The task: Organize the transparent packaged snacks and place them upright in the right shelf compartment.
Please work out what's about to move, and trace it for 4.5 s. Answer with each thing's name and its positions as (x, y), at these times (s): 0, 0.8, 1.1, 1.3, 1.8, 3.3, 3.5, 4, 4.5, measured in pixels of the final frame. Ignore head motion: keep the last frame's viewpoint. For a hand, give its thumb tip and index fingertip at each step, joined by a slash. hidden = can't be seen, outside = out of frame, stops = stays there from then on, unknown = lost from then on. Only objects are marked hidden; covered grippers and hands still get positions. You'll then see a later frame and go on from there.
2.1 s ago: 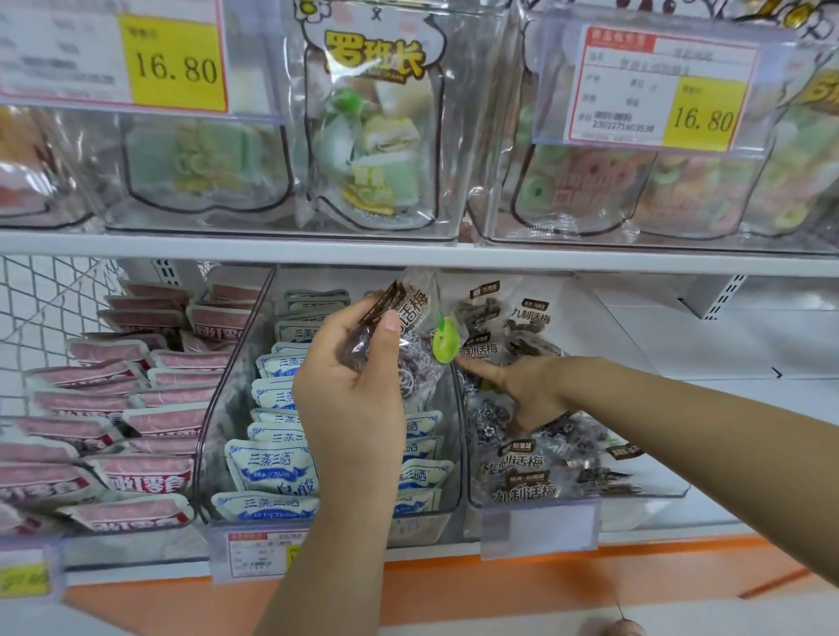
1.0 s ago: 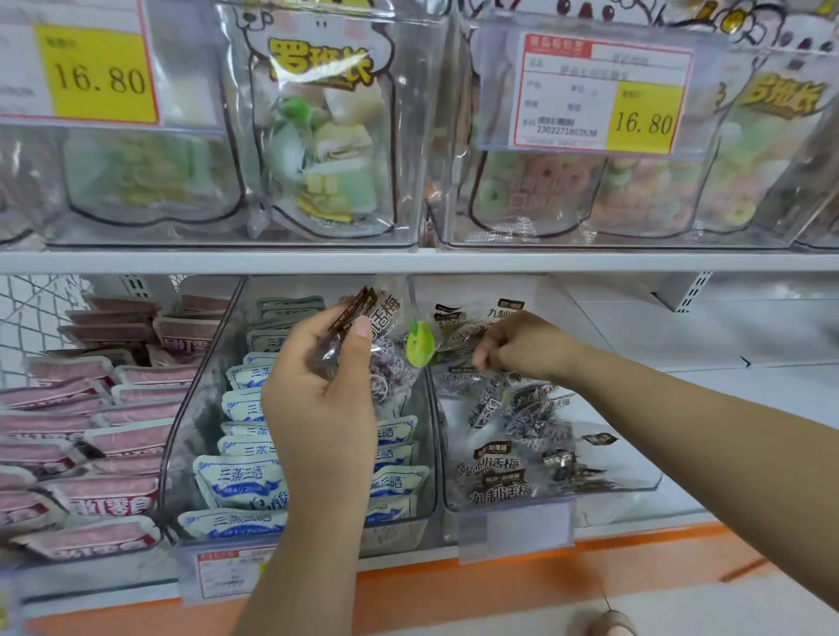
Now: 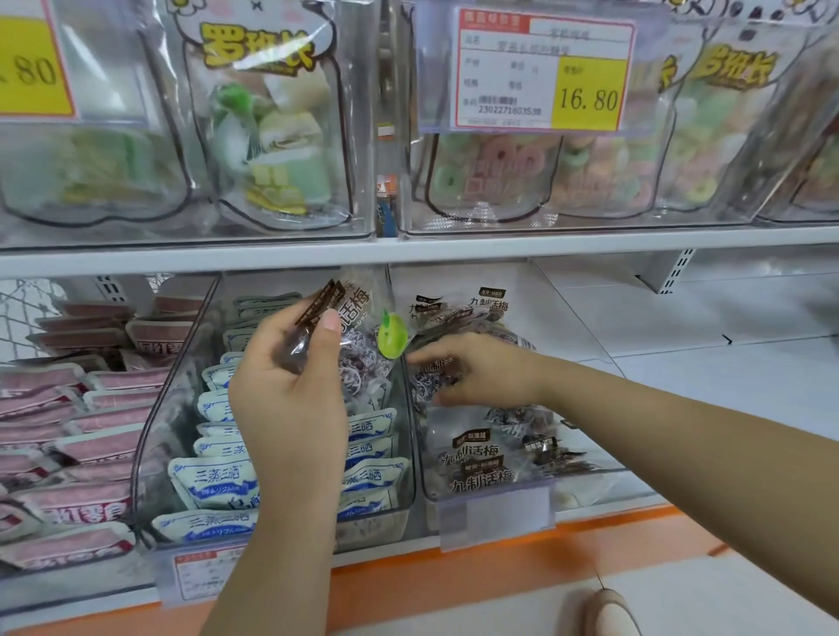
bunch of clear dried plum packets: (354, 341) (361, 336) (367, 342) (391, 358) (474, 396) (455, 411) stops
clear dried plum packet: (433, 380) (442, 388) (449, 382) (456, 401) hidden hidden hidden hidden hidden
clear dried plum packet: hidden hidden hidden hidden hidden (451, 345) (430, 343) (516, 362) (541, 380)
left hand: (327, 307)/(320, 292) (333, 305)/(331, 293) (332, 313)/(333, 303) (347, 333)/(348, 328) (477, 366)/(488, 354) (415, 354)/(442, 339) (396, 345)/(417, 318) (442, 312)/(444, 295) (505, 351)/(519, 352)
right hand: (429, 397)/(403, 357) (450, 377)/(419, 337) (462, 373)/(463, 350) (459, 375)/(454, 367) (493, 378)/(508, 393) (470, 351)/(451, 317) (456, 330)/(428, 320) (562, 376)/(545, 354) (582, 396)/(579, 374)

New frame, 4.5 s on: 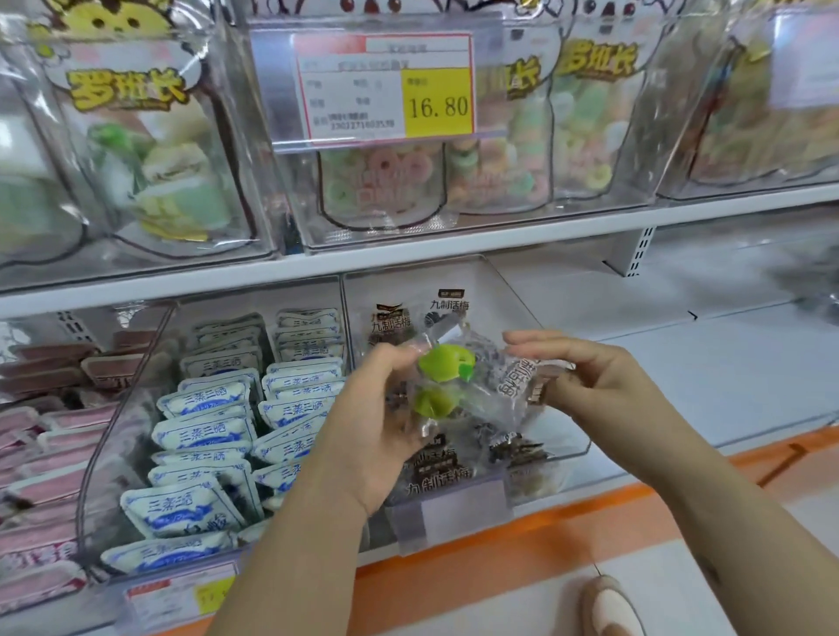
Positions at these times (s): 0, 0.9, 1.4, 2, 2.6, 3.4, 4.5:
clear dried plum packet: (475, 376) (496, 379) (468, 345) (398, 329) (394, 354) (400, 362) hidden
left hand: (434, 352)/(453, 351) (519, 365)/(490, 336) (375, 334)/(354, 307) (343, 357)/(358, 334) (350, 357)/(363, 339) (357, 359)/(363, 339) (458, 362)/(477, 338)
right hand: (519, 388)/(505, 367) (503, 413)/(489, 370) (459, 362)/(473, 312) (397, 354)/(401, 317) (408, 355)/(381, 335) (392, 388)/(390, 349) (539, 340)/(519, 329)

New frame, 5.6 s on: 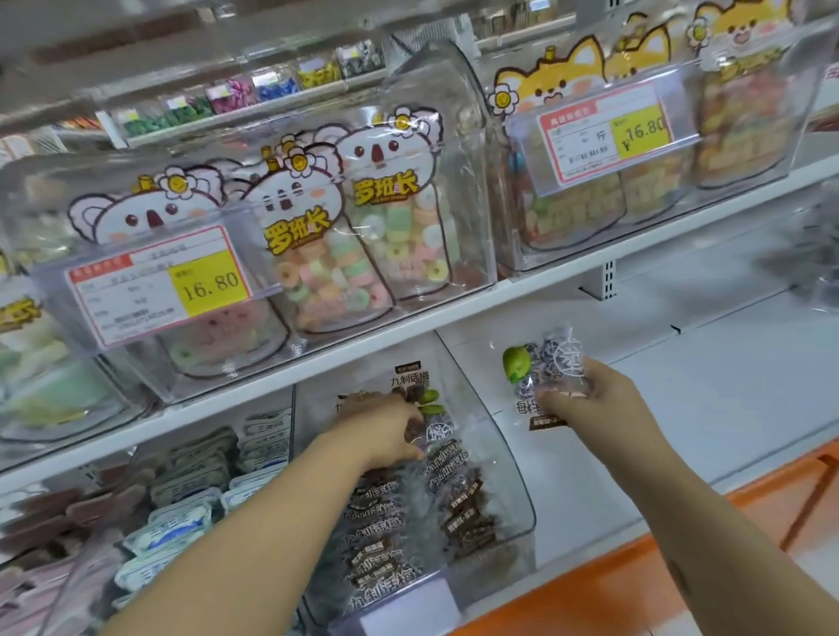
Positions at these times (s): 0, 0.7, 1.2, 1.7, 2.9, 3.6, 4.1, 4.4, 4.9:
clear dried plum packet: (544, 375) (519, 386) (489, 500) (488, 513) (546, 406) (543, 403) (543, 400) (544, 401) (524, 368)
clear dried plum packet: (430, 420) (414, 412) (404, 480) (437, 508) hidden hidden hidden hidden hidden
left hand: (424, 448)/(424, 413) (371, 385)/(377, 391) (375, 457)/(375, 475) (427, 452)/(425, 426) (408, 447)/(435, 437) (405, 399)/(425, 398) (408, 355)/(406, 347) (451, 405)/(455, 386) (446, 423)/(447, 416)
right hand: (536, 392)/(535, 374) (530, 356)/(520, 362) (460, 466)/(479, 479) (448, 491)/(448, 485) (550, 382)/(552, 390) (547, 380)/(549, 384) (546, 375)/(545, 383) (546, 375)/(546, 384) (530, 362)/(530, 354)

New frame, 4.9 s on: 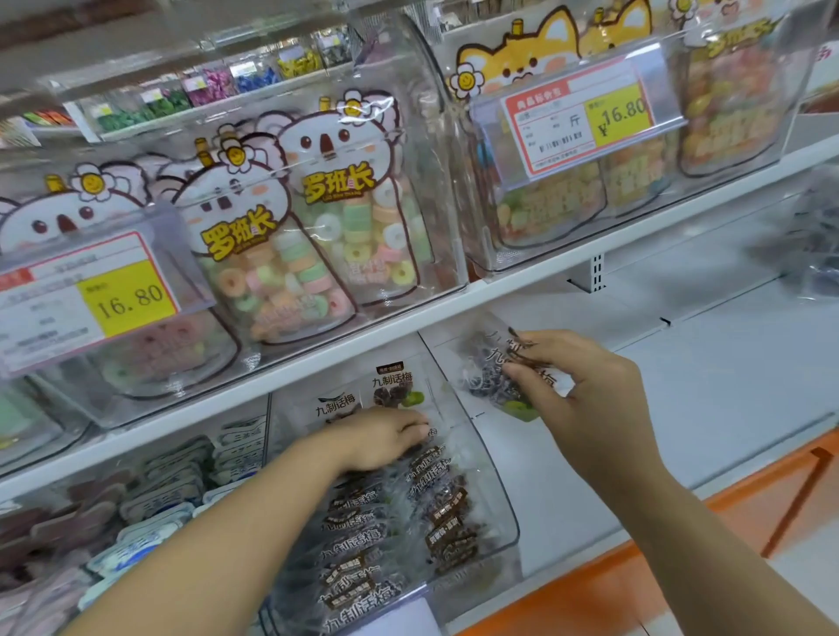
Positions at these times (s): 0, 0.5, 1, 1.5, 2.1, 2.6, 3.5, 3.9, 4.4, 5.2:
clear dried plum packet: (505, 372) (356, 470) (336, 524) (374, 385) (407, 405) hidden hidden hidden hidden hidden
left hand: (428, 428)/(431, 419) (393, 521)/(362, 410) (369, 554)/(352, 498) (382, 397)/(364, 352) (414, 420)/(402, 386) (438, 414)/(421, 368) (387, 558)/(393, 478) (382, 552)/(387, 485) (437, 551)/(414, 475) (335, 514)/(377, 465)
right hand: (511, 366)/(510, 357) (375, 468)/(375, 471) (327, 536)/(339, 532) (446, 407)/(439, 414) (463, 400)/(459, 411) (444, 409)/(440, 426) (445, 466)/(438, 475) (411, 445)/(421, 437) (452, 527)/(433, 509) (432, 510)/(427, 497)

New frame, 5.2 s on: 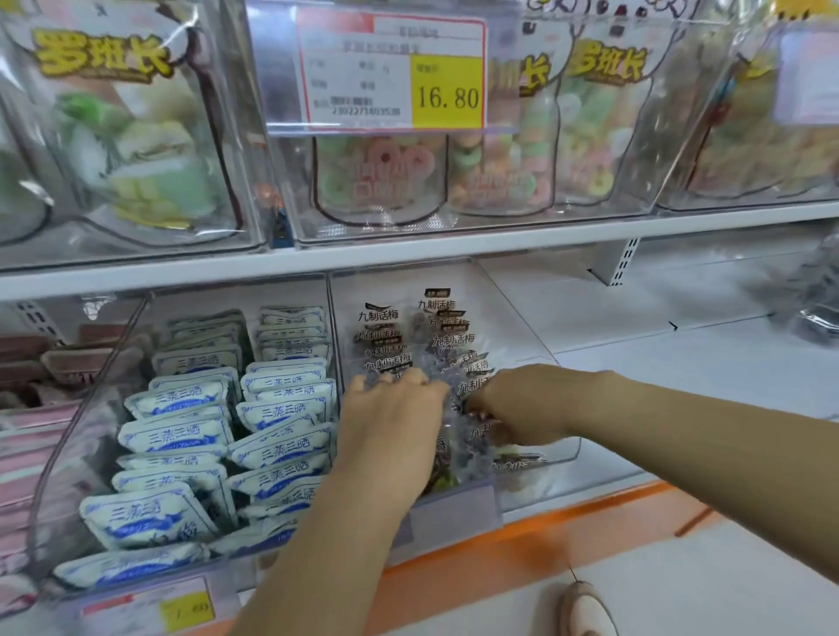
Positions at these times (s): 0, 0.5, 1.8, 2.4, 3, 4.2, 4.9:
left hand: (407, 405)/(446, 373) (387, 421)/(448, 359) (446, 375)/(422, 328) (430, 373)/(416, 325) (416, 330)/(401, 302) (420, 461)/(416, 404) (428, 458)/(421, 426)
right hand: (487, 424)/(476, 415) (481, 411)/(466, 386) (465, 398)/(453, 349) (463, 385)/(450, 321) (439, 344)/(437, 308) (474, 428)/(463, 402) (489, 427)/(458, 402)

